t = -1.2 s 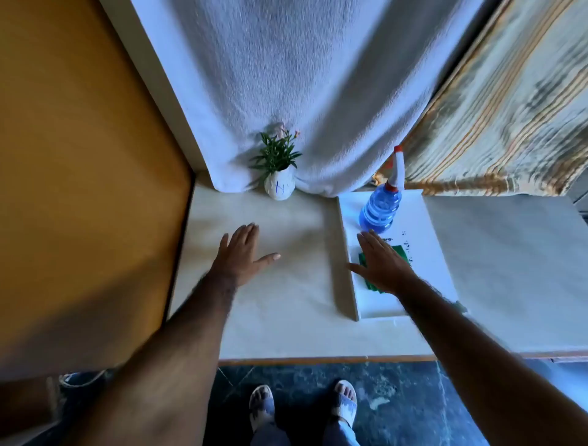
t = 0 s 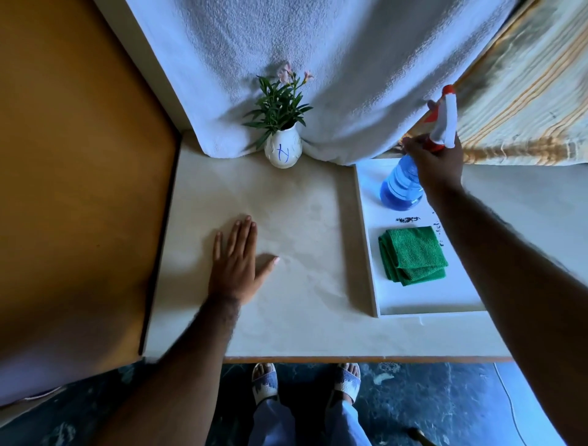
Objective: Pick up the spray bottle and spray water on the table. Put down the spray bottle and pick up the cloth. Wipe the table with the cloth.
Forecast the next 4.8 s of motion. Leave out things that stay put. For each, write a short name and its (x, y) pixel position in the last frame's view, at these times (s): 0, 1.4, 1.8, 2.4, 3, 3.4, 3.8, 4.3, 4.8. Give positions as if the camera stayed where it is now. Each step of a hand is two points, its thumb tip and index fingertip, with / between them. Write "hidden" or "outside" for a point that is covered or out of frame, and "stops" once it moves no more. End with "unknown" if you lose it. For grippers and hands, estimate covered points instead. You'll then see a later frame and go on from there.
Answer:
blue spray bottle: (410, 175) (322, 220) (365, 172) (402, 172) (411, 171) stops
folded green cloth: (413, 255) (413, 255) (413, 255) (413, 255) (413, 255) (402, 247) (314, 191) (272, 164) (261, 168)
right hand: (407, 145)/(419, 121) (293, 182)/(299, 187) (364, 130)/(360, 119) (413, 140)/(418, 127) (390, 285)/(412, 228) (422, 265)/(409, 233) (334, 197)/(323, 177) (286, 167)/(271, 160) (274, 174)/(260, 169)

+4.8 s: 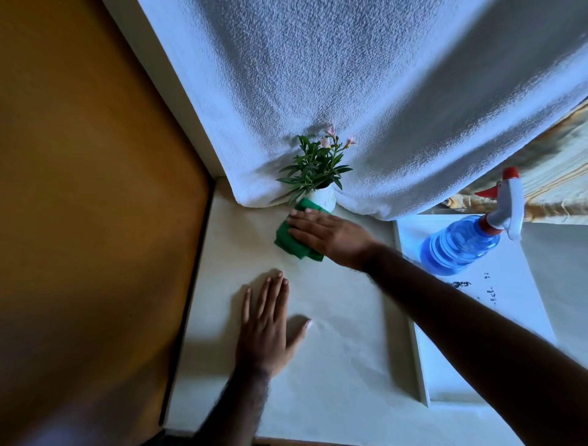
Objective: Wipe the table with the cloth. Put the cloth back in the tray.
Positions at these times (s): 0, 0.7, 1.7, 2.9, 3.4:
folded green cloth: (301, 231) (304, 228) (318, 233) (467, 318) (463, 338)
left hand: (307, 318)/(279, 281) (306, 319)/(280, 281) (306, 319)/(280, 281) (306, 320)/(282, 285) (318, 329)/(286, 284)
right hand: (313, 233)/(297, 226) (314, 231)/(297, 224) (328, 232)/(312, 228) (487, 344)/(478, 310) (432, 368)/(464, 310)

